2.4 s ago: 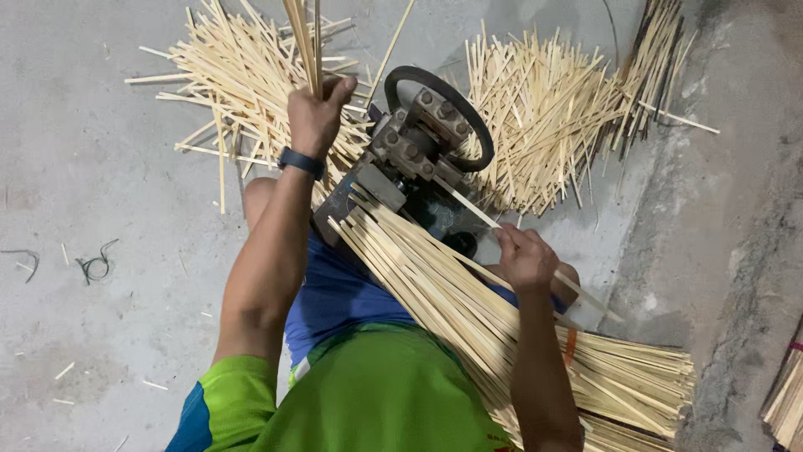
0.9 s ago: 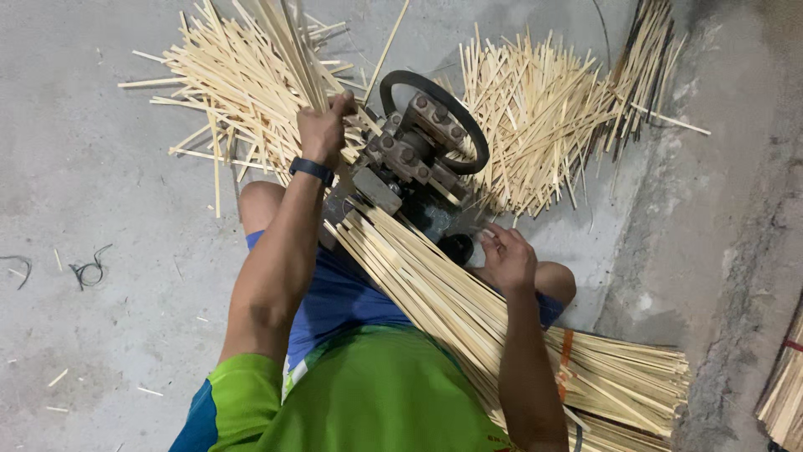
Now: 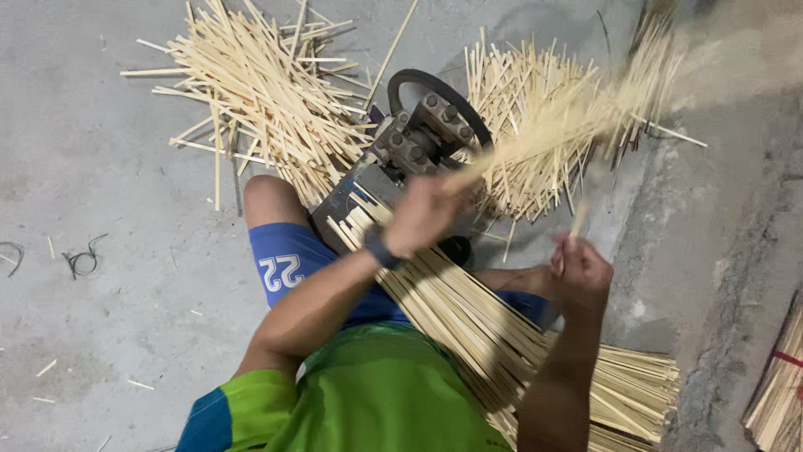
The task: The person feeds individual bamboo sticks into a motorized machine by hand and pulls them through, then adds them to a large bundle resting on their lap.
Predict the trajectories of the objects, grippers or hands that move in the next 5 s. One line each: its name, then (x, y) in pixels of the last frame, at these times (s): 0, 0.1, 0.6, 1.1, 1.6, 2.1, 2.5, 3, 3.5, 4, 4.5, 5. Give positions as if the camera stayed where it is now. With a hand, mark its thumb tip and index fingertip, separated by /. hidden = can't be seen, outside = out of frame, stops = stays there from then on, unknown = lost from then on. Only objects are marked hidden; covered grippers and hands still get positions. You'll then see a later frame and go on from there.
handful of thin bamboo strips: (540, 136) (395, 73) (320, 59) (269, 41) (258, 54) (255, 62) (310, 63) (266, 28) (474, 102) (266, 54) (318, 49) (273, 31)
single bamboo stick: (575, 229) (554, 265) (474, 208) (358, 101) hidden hidden hidden hidden hidden hidden hidden hidden
single bamboo stick: hidden hidden hidden hidden (475, 272) (520, 260) (465, 199) (346, 57) hidden hidden hidden hidden
single bamboo stick: hidden hidden hidden hidden hidden hidden hidden hidden (545, 117) (523, 260) (382, 121) (348, 115)
left hand: (458, 193)/(478, 173) (399, 138)/(414, 134) (366, 98)/(363, 110) (303, 29)/(315, 40) (283, 44)/(306, 60) (299, 71)/(312, 90) (363, 91)/(356, 96) outside/(302, 7) (474, 176)/(468, 160) (315, 76)/(323, 92) (358, 74)/(356, 106) (317, 27)/(326, 42)
right hand: (571, 243)/(558, 243) (559, 261)/(553, 263) (495, 227)/(498, 227) (486, 276)/(487, 272) (499, 283)/(499, 278) (566, 295)/(566, 291) (518, 251)/(523, 254) (477, 247)/(480, 245) (512, 225)/(508, 213) (563, 292)/(563, 292) (499, 252)/(503, 251) (460, 248)/(460, 237)

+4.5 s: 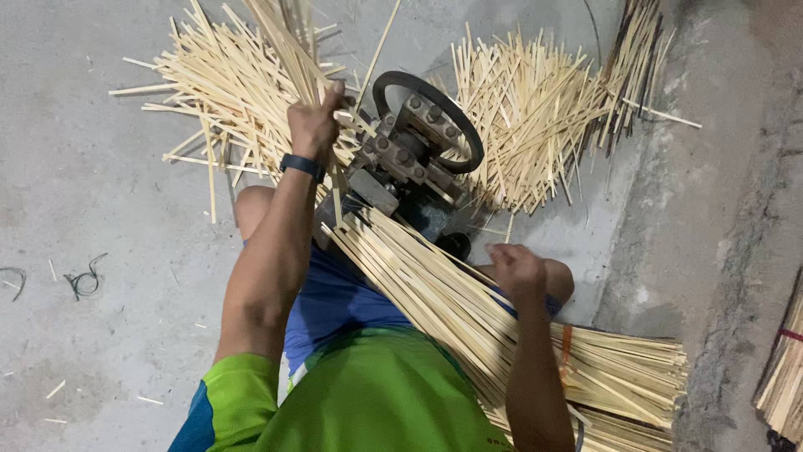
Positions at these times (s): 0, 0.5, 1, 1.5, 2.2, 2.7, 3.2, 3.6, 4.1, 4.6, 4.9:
handful of thin bamboo strips: (296, 63) (245, 50) (221, 56) (179, 71) (174, 108) (223, 98) (335, 110) (165, 93) (203, 52) (263, 26) (280, 24)
single bamboo stick: (366, 128) (327, 125) (338, 145) (582, 143) (366, 221) (368, 216) (406, 195) (271, 99) hidden hidden hidden
single bamboo stick: hidden hidden hidden hidden hidden hidden hidden hidden hidden (502, 249) (508, 225)
left hand: (338, 84)/(339, 115) (287, 43)/(299, 56) (267, 52)/(297, 73) (241, 103)/(277, 96) (268, 138)/(303, 147) (299, 154)/(326, 156) (414, 226)/(420, 219) (272, 112)/(284, 124) (262, 75)/(275, 74) (324, 75)/(342, 91) (352, 86)/(356, 101)
right hand: (493, 249)/(498, 248) (452, 248)/(452, 237) (467, 266)/(458, 261) (563, 258)/(560, 257) (483, 302)/(470, 298) (534, 313)/(521, 329) (462, 266)/(450, 274) (477, 262)/(476, 251) (505, 274)/(505, 268) (562, 277)/(563, 274) (556, 272)/(561, 269)

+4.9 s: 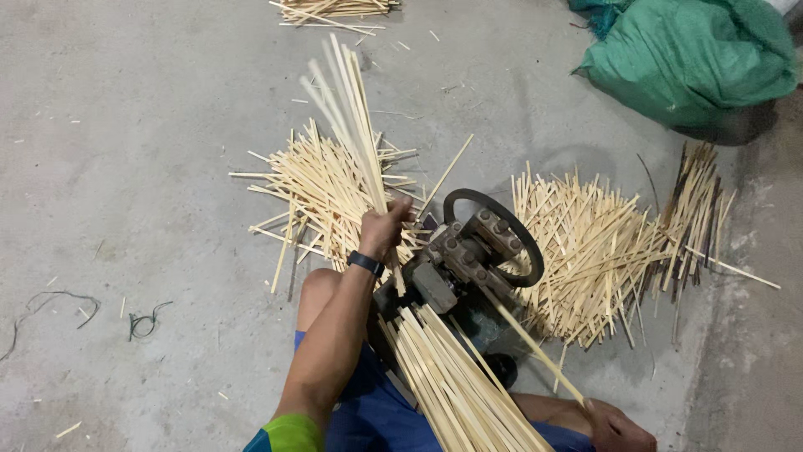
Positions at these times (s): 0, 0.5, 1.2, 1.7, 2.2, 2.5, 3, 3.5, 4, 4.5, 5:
handful of thin bamboo strips: (361, 151) (386, 143) (594, 406) (357, 159) (395, 167) (382, 163) (354, 167) (377, 171) (571, 254) (395, 129) (393, 147)
single bamboo stick: (533, 345) (433, 229) hidden hidden hidden hidden hidden hidden hidden hidden hidden
single bamboo stick: hidden hidden hidden (612, 405) (488, 291) (403, 196) hidden hidden hidden hidden hidden
single bamboo stick: hidden hidden hidden hidden hidden (497, 383) (582, 380) (424, 220) hidden hidden hidden
single bamboo stick: hidden hidden hidden hidden hidden hidden hidden hidden hidden (597, 401) (482, 291)
left hand: (406, 199)/(406, 211) (425, 201)/(426, 199) (486, 361)/(485, 356) (393, 183)/(398, 193) (421, 197)/(422, 209) (405, 183)/(411, 192) (390, 186)/(389, 200) (417, 202)/(415, 202) (468, 280)/(470, 277) (406, 188)/(410, 190) (420, 191)/(416, 199)
right hand: (585, 406)/(590, 403) (537, 363)/(540, 361) (531, 352)/(537, 351) (544, 331)/(554, 349) (516, 319)/(526, 330) (507, 389)/(506, 385) (531, 339)/(534, 331) (515, 327)/(520, 317) (528, 323)/(540, 306) (541, 350)/(542, 351) (510, 320)/(512, 316)

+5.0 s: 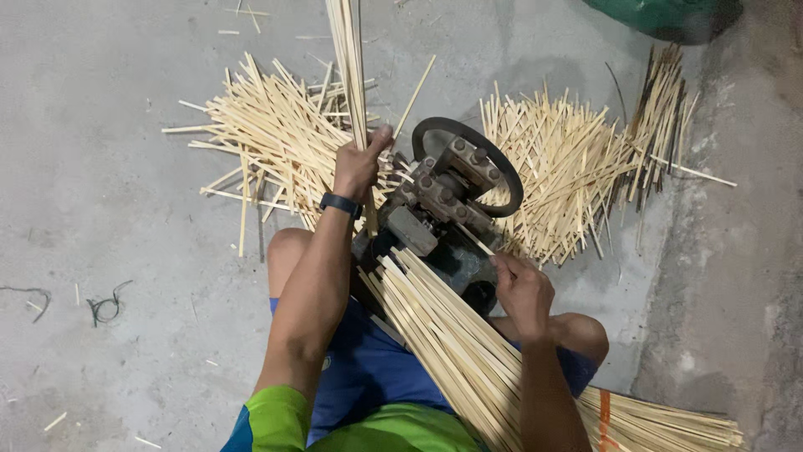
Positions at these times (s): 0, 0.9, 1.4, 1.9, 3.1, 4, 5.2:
handful of thin bamboo strips: (353, 82) (285, 106) (336, 115) (363, 85) (350, 113) (264, 98) (650, 230)
single bamboo stick: hidden (540, 307) (469, 233) hidden hidden hidden hidden
left hand: (390, 132)/(387, 140) (326, 123)/(339, 137) (384, 153)/(381, 157) (390, 107)/(391, 106) (389, 143)/(386, 149) (310, 106)/(327, 115) (499, 264)/(499, 258)
right hand: (497, 260)/(498, 255) (541, 312)/(540, 303) (509, 273)/(514, 260) (514, 286)/(519, 271) (516, 263)/(516, 262) (571, 309)/(569, 303) (577, 258)/(573, 235)

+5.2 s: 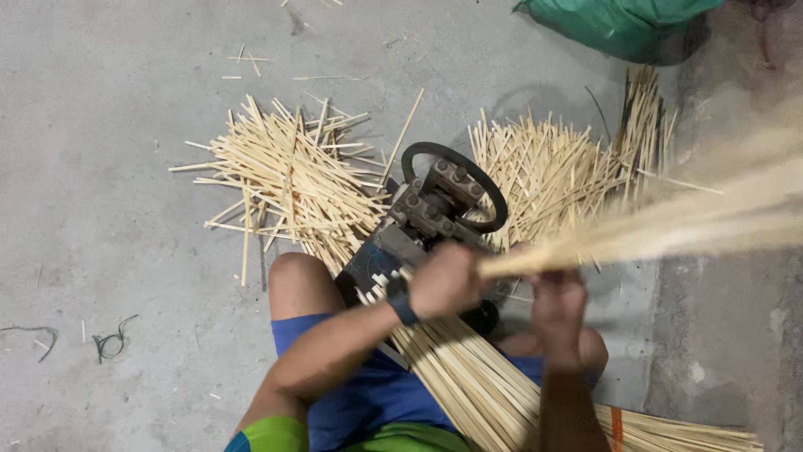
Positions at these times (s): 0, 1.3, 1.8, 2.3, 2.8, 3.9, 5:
handful of thin bamboo strips: (615, 232) (328, 136) (262, 137) (507, 145) (551, 182) hidden hidden
left hand: (478, 274)/(478, 268) (369, 175)/(363, 183) (290, 143)/(299, 157) (477, 250)/(487, 246) (300, 159)/(303, 166) (369, 156)/(364, 150) (366, 241)/(370, 237)
right hand: (550, 263)/(546, 241) (478, 322)/(481, 317) (471, 341)/(468, 338) (462, 330)/(460, 300) (573, 286)/(579, 276) unknown

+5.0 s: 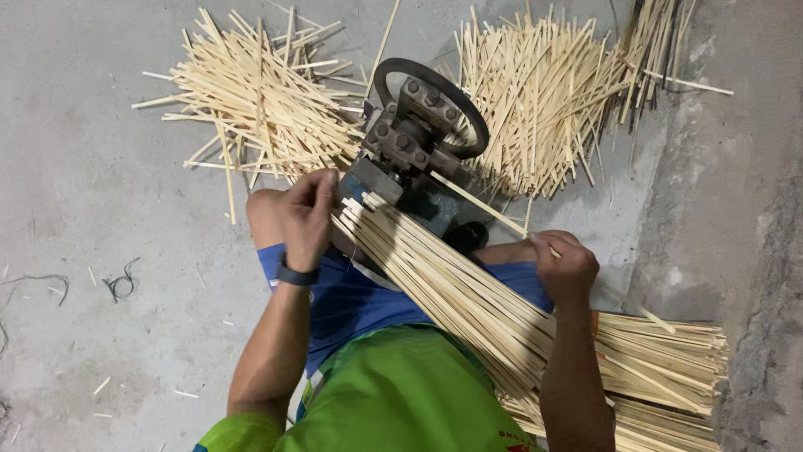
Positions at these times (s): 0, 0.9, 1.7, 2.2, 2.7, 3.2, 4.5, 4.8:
single bamboo stick: (533, 239) (300, 82) hidden hidden hidden hidden hidden hidden
single bamboo stick: hidden hidden (532, 257) (347, 110) (474, 131) hidden hidden hidden
single bamboo stick: hidden hidden hidden hidden hidden (553, 271) (213, 74) (235, 88)
left hand: (334, 178)/(339, 174) (319, 86)/(317, 89) (249, 84)/(262, 90) (346, 107)/(350, 110) (392, 143)/(395, 132) (327, 85)/(326, 84) (234, 60)/(259, 65) (255, 87)/(268, 120)
right hand: (536, 231)/(535, 234) (464, 278)/(467, 272) (541, 262)/(543, 259) (488, 227)/(491, 224) (491, 234)/(505, 217) (532, 250)/(534, 248) (480, 270)/(480, 264) (504, 268)/(500, 265)

